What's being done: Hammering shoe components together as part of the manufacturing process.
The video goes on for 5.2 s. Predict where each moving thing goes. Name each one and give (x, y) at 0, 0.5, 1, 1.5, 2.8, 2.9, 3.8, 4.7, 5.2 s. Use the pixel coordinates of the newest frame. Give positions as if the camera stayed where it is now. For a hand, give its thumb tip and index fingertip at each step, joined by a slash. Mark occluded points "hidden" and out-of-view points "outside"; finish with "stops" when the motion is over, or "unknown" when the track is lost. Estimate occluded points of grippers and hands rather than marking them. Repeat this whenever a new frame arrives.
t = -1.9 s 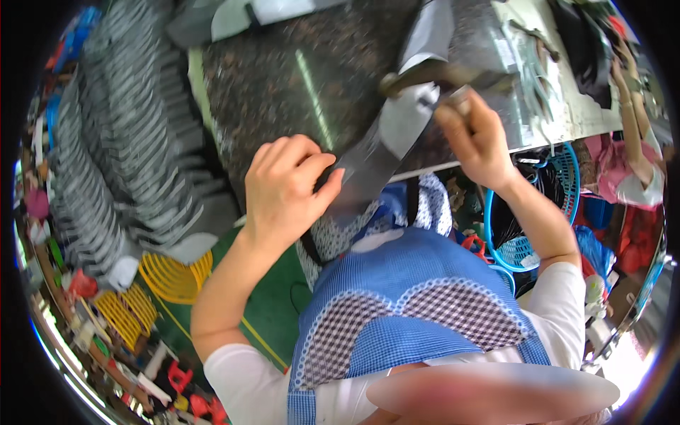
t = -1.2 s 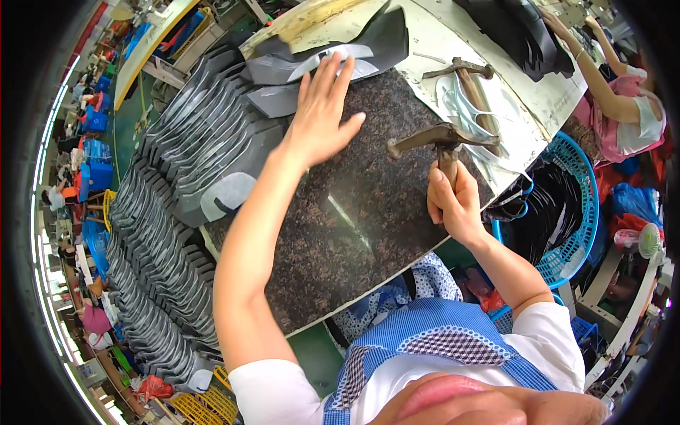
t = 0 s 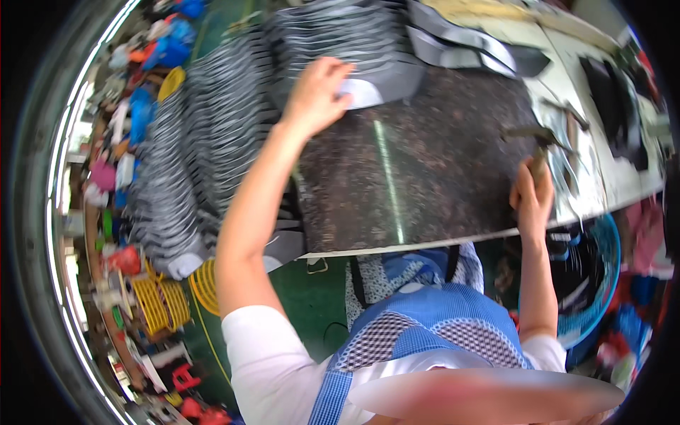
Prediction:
hammer with wooden handle: (542, 140) (541, 141) (538, 139) (411, 49) (501, 170) (485, 177) (510, 188) (506, 156) (494, 172)
grey shoe upper with white patch: (345, 93) (364, 103) (345, 159) (357, 191) (420, 232) (420, 232) (422, 237) (433, 225) (430, 229)
left hand: (352, 96)/(353, 68) (372, 91)/(365, 78) (351, 169)/(350, 146) (388, 162)/(377, 143) (454, 196)/(458, 183) (455, 199)/(459, 186) (437, 212)/(442, 203) (430, 214)/(436, 198) (420, 221)/(422, 211)
right hand: (526, 165)/(523, 166) (530, 167)/(528, 164) (518, 167)/(520, 168) (407, 100)/(422, 80) (500, 200)/(511, 193) (496, 197)/(509, 189) (492, 211)/(497, 199) (492, 191)/(495, 183) (480, 206)/(484, 199)

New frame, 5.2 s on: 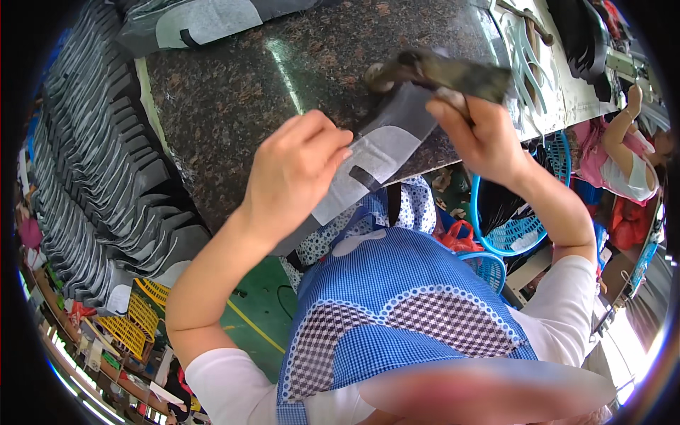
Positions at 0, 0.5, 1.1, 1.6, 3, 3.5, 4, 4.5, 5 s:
hammer with wooden handle: (444, 76) (425, 86) (436, 54) (415, 48) (373, 176) (362, 180) (505, 44) (516, 64) (516, 63)
grey shoe upper with white patch: (364, 170) (364, 166) (391, 120) (403, 101) (414, 91) (416, 93) (404, 96) outside outside
left hand: (344, 155)/(344, 141) (325, 169)/(322, 161) (343, 142)/(345, 127) (340, 140)/(331, 134) (312, 181)/(302, 170) (313, 183)/(301, 181) (344, 168)/(338, 137) unknown
right hand: (428, 123)/(432, 113) (410, 140)/(412, 125) (418, 117)/(426, 105) (408, 104)/(424, 93) (378, 178)/(378, 163) (375, 185)/(371, 165) (477, 76)/(471, 95) (501, 84)/(485, 96) (505, 84)/(486, 93)

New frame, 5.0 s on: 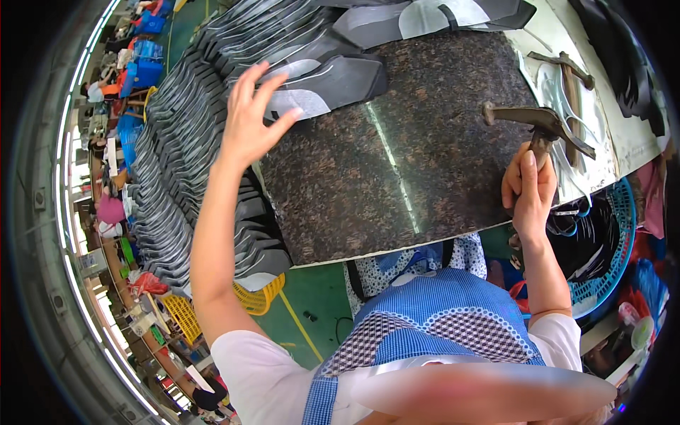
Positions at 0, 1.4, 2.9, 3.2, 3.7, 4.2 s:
hammer with wooden handle: (544, 125) (485, 180) (480, 173) (482, 140) (478, 141) (456, 120)
grey shoe upper with white patch: (285, 105) (385, 231) (390, 239) (416, 214) (420, 213) (422, 200)
left hand: (290, 102)/(281, 73) (430, 185)/(432, 167) (403, 211)/(405, 204) (418, 181)/(418, 172) (407, 200)/(410, 188) (398, 198)/(399, 194)
right hand: (532, 151)/(518, 160) (485, 208)/(496, 197) (467, 209)/(471, 196) (478, 168)/(485, 156) (465, 185)/(474, 176) (457, 174)/(465, 167)

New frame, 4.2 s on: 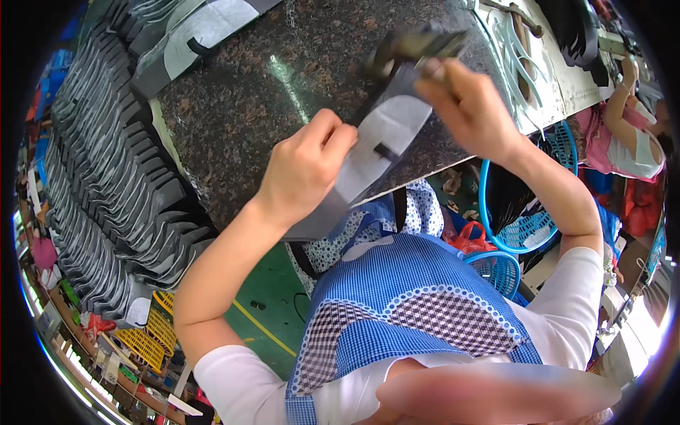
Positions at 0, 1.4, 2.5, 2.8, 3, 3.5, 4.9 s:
hammer with wooden handle: (416, 51) (388, 111) (370, 147) (374, 192) (361, 183) (494, 42) (483, 44)
grey shoe upper with white patch: (379, 143) (374, 133) (366, 119) (370, 126) (370, 123) (375, 116) outside
grey shoe upper with white patch: (202, 36) (202, 36) (202, 36) (202, 36) (202, 36) (202, 36) (294, 234)
left hand: (346, 147)/(348, 142) (325, 192)/(324, 171) (316, 205)/(305, 201) (318, 208)/(308, 205) (319, 210)/(311, 210) (382, 160)/(380, 103) (323, 235)/(327, 130)
right hand: (420, 110)/(428, 102) (386, 163)/(389, 147) (365, 187)/(369, 171) (371, 201)/(368, 184) (367, 205)/(370, 192) (481, 63)/(475, 82) (472, 82)/(461, 80)

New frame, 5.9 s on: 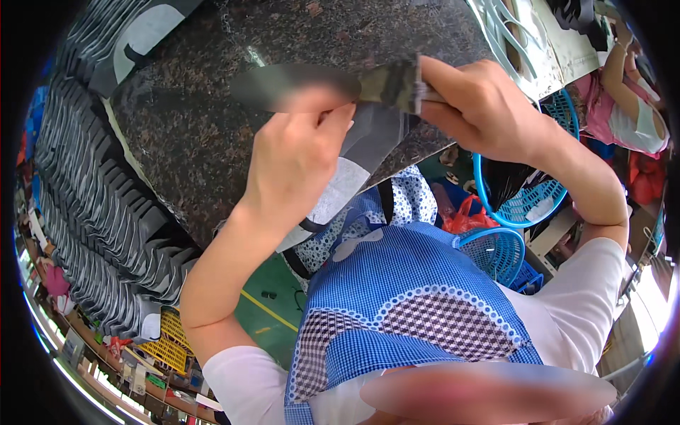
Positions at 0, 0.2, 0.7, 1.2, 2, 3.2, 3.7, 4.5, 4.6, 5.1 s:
hammer with wooden handle: (395, 85) (418, 98) (411, 121) (385, 108) (390, 64) (418, 45) (365, 51) (357, 66) (386, 86) (377, 101)
grey shoe upper with white patch: (319, 207) (311, 207) (313, 209) (327, 210) (349, 170) (359, 131) (356, 133) (356, 115) stops
left hand: (342, 128)/(350, 107) (336, 134)/(335, 113) (326, 148)/(330, 131) (319, 165)/(323, 152) (328, 148)/(334, 126) (326, 138)/(321, 131) (320, 148)/(321, 138) (307, 170)/(308, 152) (308, 172)/(310, 153) (303, 195)/(298, 174)
right hand: (420, 104)/(432, 84) (420, 118)/(424, 96) (417, 132)/(415, 111) (401, 148)/(406, 126) (407, 118)/(408, 95) (405, 104)/(395, 76) (383, 105)/(391, 85) (377, 137)/(379, 116) (375, 142)/(377, 122) (374, 157)/(370, 143)

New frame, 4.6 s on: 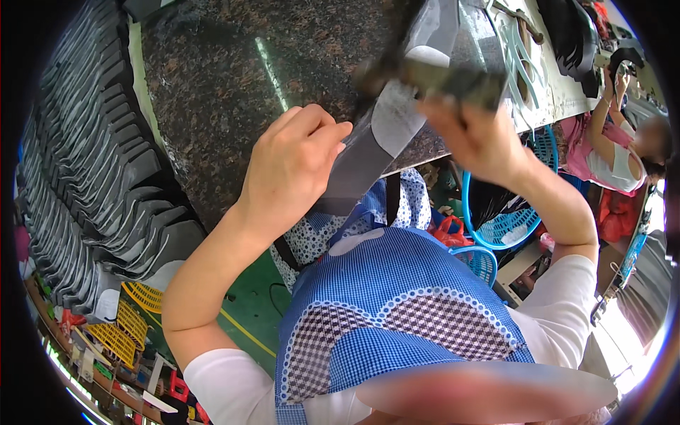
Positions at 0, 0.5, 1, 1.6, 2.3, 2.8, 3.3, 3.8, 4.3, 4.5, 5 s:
hammer with wooden handle: (438, 81) (421, 94) (405, 124) (514, 43) (514, 59) (510, 56) (469, 53) (454, 81) (455, 89) (445, 106) (416, 140)
grey shoe upper with white patch: (408, 96) (408, 96) (409, 84) (412, 89) outside outside hidden hidden hidden hidden hidden
grey shoe upper with white patch: outside outside outside outside outside (176, 109) (312, 178) (320, 170) (328, 180) (333, 178) (333, 186)
left hand: (338, 146)/(346, 127) (326, 170)/(328, 145) (323, 169)/(310, 162) (356, 154)/(348, 118) outside (188, 100)/(181, 67) (378, 119)/(364, 113) (376, 97)/(382, 82) (363, 118)/(371, 100) (360, 126)/(373, 109) (348, 144)/(354, 124)
right hand: (417, 125)/(422, 109) (406, 142)/(406, 128) (391, 160)/(389, 143) (488, 71)/(481, 87) (501, 77)/(486, 87) (488, 77)/(479, 77) (432, 116)/(448, 93) (458, 118)/(470, 109) (448, 120)/(455, 106) (446, 126)/(446, 106) (429, 140)/(432, 123)

